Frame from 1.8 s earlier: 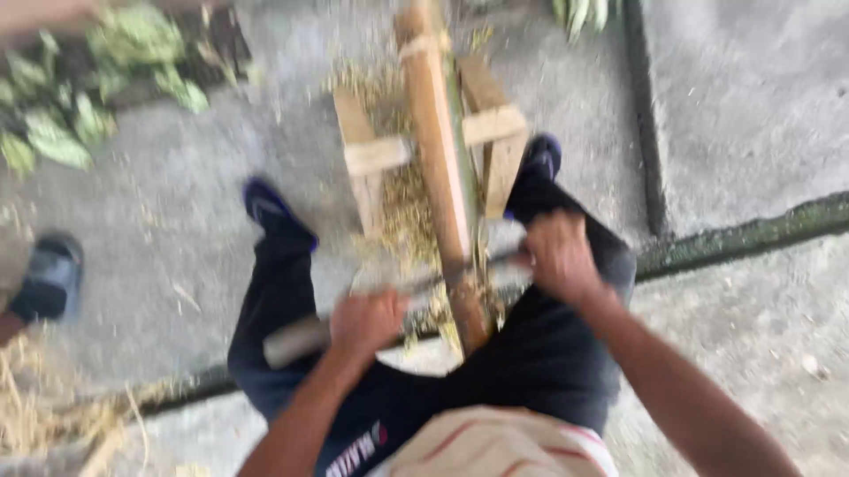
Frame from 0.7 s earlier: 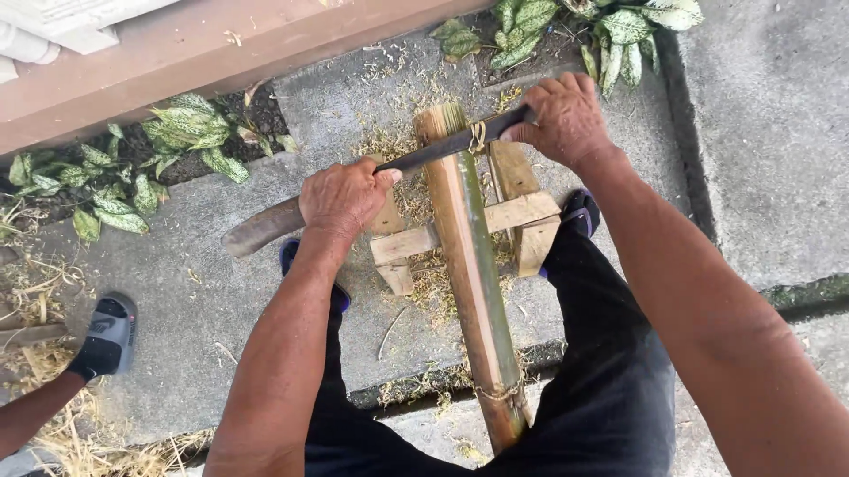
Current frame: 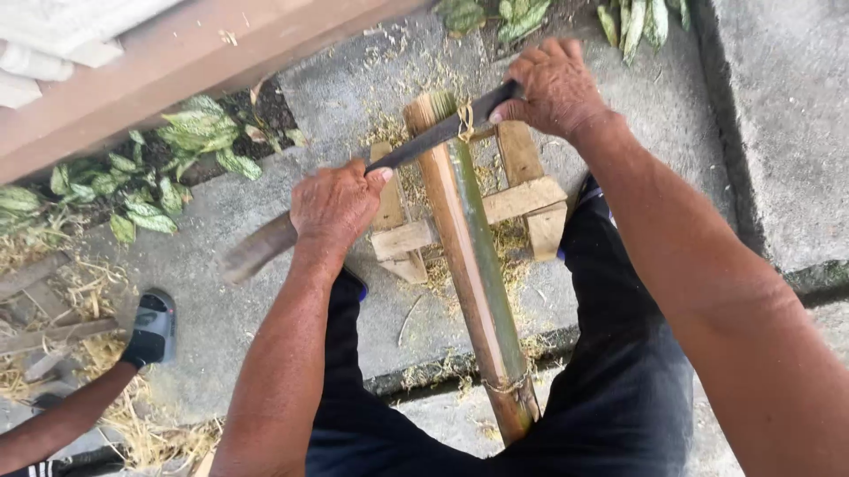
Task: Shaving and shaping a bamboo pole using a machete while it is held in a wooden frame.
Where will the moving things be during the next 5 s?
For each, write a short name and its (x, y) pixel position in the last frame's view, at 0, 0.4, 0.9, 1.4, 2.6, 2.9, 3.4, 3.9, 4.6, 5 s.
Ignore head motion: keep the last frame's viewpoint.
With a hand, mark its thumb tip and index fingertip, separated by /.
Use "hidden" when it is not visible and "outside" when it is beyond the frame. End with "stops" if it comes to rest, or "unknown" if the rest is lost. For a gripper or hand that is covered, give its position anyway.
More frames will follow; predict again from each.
machete with wooden handle: (398, 156) (424, 212) (468, 373) (405, 229) (441, 382) (397, 226) (382, 177) (384, 197) (444, 379) (439, 328)
left hand: (386, 168)/(363, 178) (417, 230)/(388, 245) (462, 382)/(437, 398) (392, 244)/(370, 263) (431, 393)/(405, 400) (381, 241)/(366, 253) (367, 194)/(348, 213) (368, 207)/(345, 218) (432, 387)/(409, 396) (427, 344)/(405, 351)
right hand: (494, 117)/(515, 79) (520, 182)/(539, 148) (561, 339)/(577, 305) (503, 204)/(524, 165) (537, 360)/(552, 329) (502, 201)/(521, 170) (484, 158)/(510, 122) (478, 157)/(500, 126) (536, 348)/(552, 320) (507, 312)/(512, 252)

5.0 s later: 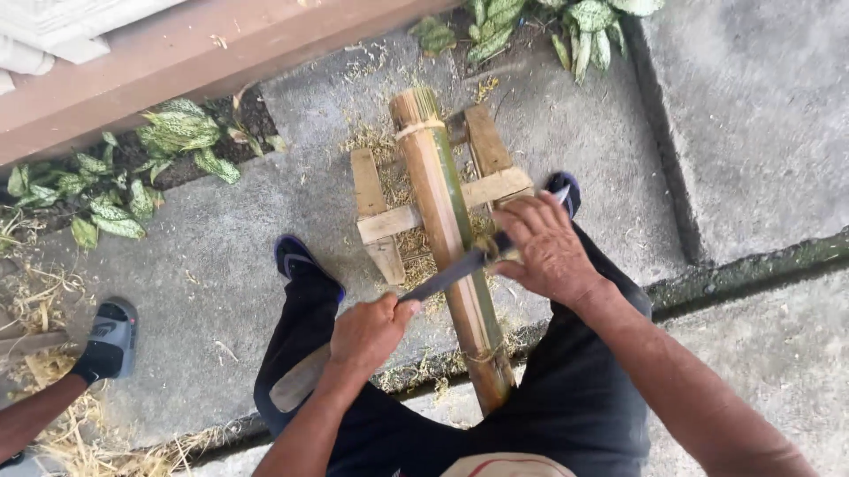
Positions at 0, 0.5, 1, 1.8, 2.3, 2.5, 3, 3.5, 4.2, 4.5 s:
machete with wooden handle: (427, 288) (416, 315) (387, 219) (373, 155) (410, 264) (377, 164) (394, 229) (402, 261) (406, 245) (399, 216)
left hand: (416, 304)/(394, 315) (409, 337)/(407, 363) (365, 233)/(349, 255) (361, 170)/(338, 193) (392, 279)/(375, 287) (360, 185)/(345, 204) (385, 244)/(358, 263) (388, 277)/(362, 291) (385, 263)/(361, 277) (380, 234)/(354, 248)
right hand: (489, 268)/(492, 212) (581, 148)/(581, 144) (478, 175)/(486, 156) (454, 120)/(478, 92) (499, 234)/(513, 207) (455, 135)/(480, 108) (479, 203)/(498, 179) (484, 236)/(501, 211) (486, 220)/(504, 195) (486, 187)/(503, 163)

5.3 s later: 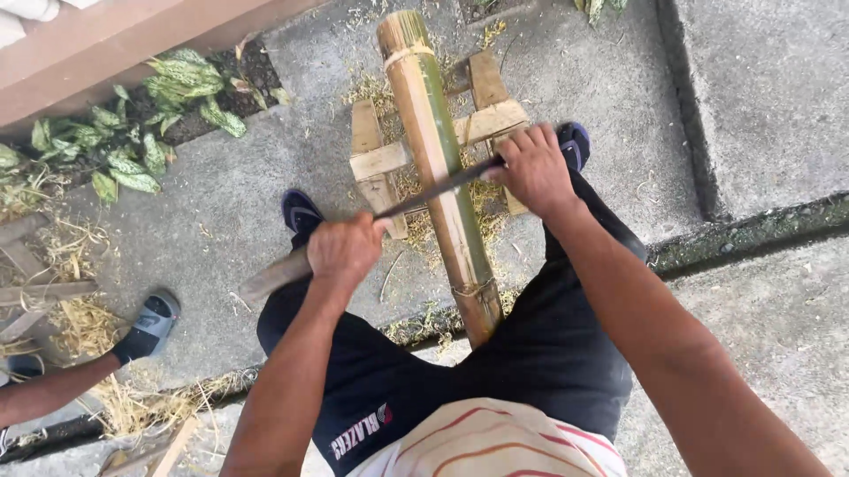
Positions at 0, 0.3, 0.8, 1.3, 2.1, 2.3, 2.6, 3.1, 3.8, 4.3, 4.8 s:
machete with wooden handle: (402, 207) (426, 287) (414, 265) (398, 211) (418, 292) (409, 267) (415, 300) (408, 292) (410, 302) (357, 91) (373, 157)
left hand: (388, 222)/(365, 235) (411, 296)/(392, 307) (403, 281)/(382, 292) (383, 223)/(361, 235) (402, 304)/(382, 311) (395, 283)/(375, 288) (399, 314)/(378, 320) (393, 306)/(371, 313) (394, 309)/(372, 315) (342, 107)/(319, 119) (339, 173)/(335, 180)
right hand: (484, 176)/(502, 150) (509, 257)/(525, 234) (504, 237)/(518, 214) (476, 176)/(490, 148) (501, 274)/(518, 251) (495, 245)/(508, 225) (493, 280)/(510, 257) (488, 279)/(505, 259) (495, 283)/(509, 260) (448, 57)/(467, 24) (490, 101)/(485, 92)

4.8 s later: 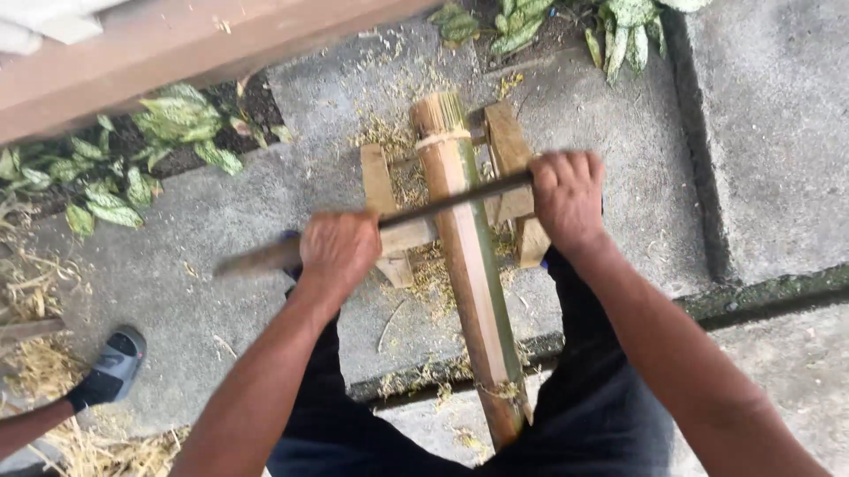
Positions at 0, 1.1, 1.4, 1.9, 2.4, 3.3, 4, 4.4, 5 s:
machete with wooden handle: (409, 216) (412, 195) (416, 208) (426, 287) (410, 183) (413, 194) (421, 200) (414, 170) (415, 191)
left hand: (369, 227)/(362, 233) (369, 193)/(363, 202) (366, 220)/(368, 217) (393, 294)/(389, 279) (370, 192)/(371, 199) (370, 182)/(367, 187) (379, 208)/(376, 212) (377, 174)/(373, 189) (385, 201)/(372, 210)
right hand: (538, 170)/(535, 162) (548, 153)/(536, 130) (532, 175)/(522, 145) (551, 261)/(546, 240) (537, 142)/(525, 119) (551, 131)/(540, 111) (552, 163)/(539, 140) (558, 135)/(544, 114) (548, 146)/(542, 129)

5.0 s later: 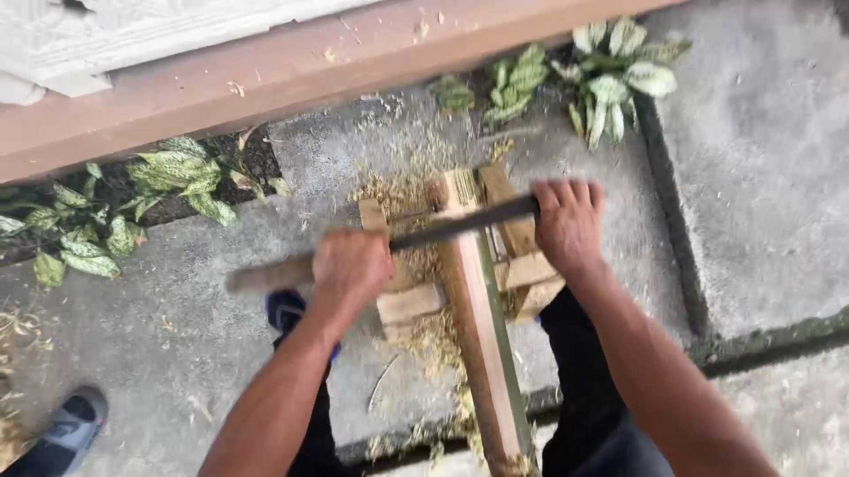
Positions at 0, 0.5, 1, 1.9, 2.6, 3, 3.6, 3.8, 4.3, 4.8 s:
machete with wooden handle: (417, 237) (418, 233) (419, 238) (417, 234) (417, 199) (417, 248) (420, 245) (419, 214) (418, 242) (424, 208)
left hand: (387, 245)/(374, 254) (382, 230)/(376, 240) (385, 218)/(377, 221) (378, 238)/(370, 250) (386, 207)/(380, 211) (376, 241)/(376, 244) (383, 243)/(374, 254) (380, 239)/(377, 247) (384, 253)/(383, 259) (382, 238)/(379, 243)
right hand: (541, 200)/(535, 184) (543, 209)/(532, 189) (550, 170)/(542, 154) (543, 190)/(538, 184) (544, 166)/(533, 153) (543, 206)/(534, 191) (546, 201)/(538, 186) (542, 169)/(531, 155) (544, 201)/(536, 186) (546, 177)/(539, 167)

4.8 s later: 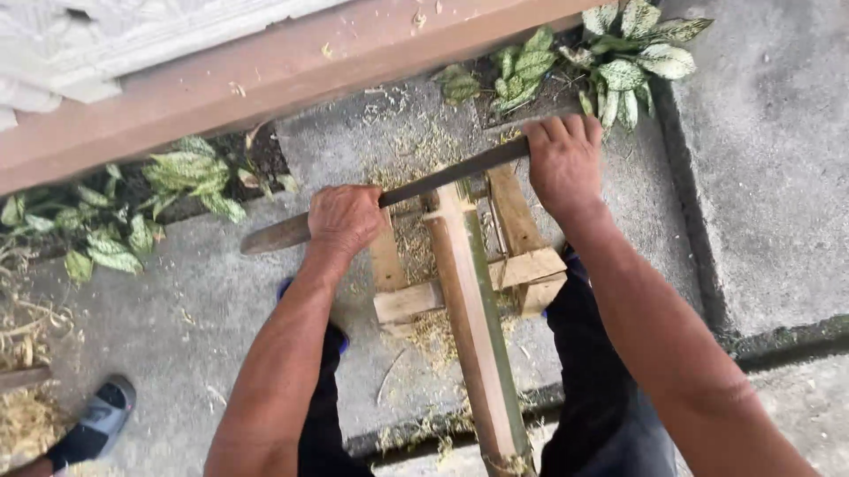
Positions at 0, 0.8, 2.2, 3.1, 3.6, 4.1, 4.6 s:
machete with wooden handle: (417, 187) (414, 228) (347, 291) (369, 428) (384, 371) (388, 377) (393, 415)
partly shaved bamboo pole: (479, 331) (479, 331) (500, 351) (505, 324) (493, 296) (500, 283) (498, 313)
left hand: (377, 218)/(375, 224) (382, 231)/(379, 232) (360, 307)/(367, 304) (389, 423)/(387, 415) (407, 380)/(407, 364) (407, 381)/(406, 367) (405, 415)/(406, 399)
right hand: (537, 152)/(531, 142) (544, 187)/(536, 173) (459, 307)/(455, 259) (513, 397)/(526, 348) (497, 404)/(509, 354) (488, 395)/(524, 356) (497, 407)/(532, 367)

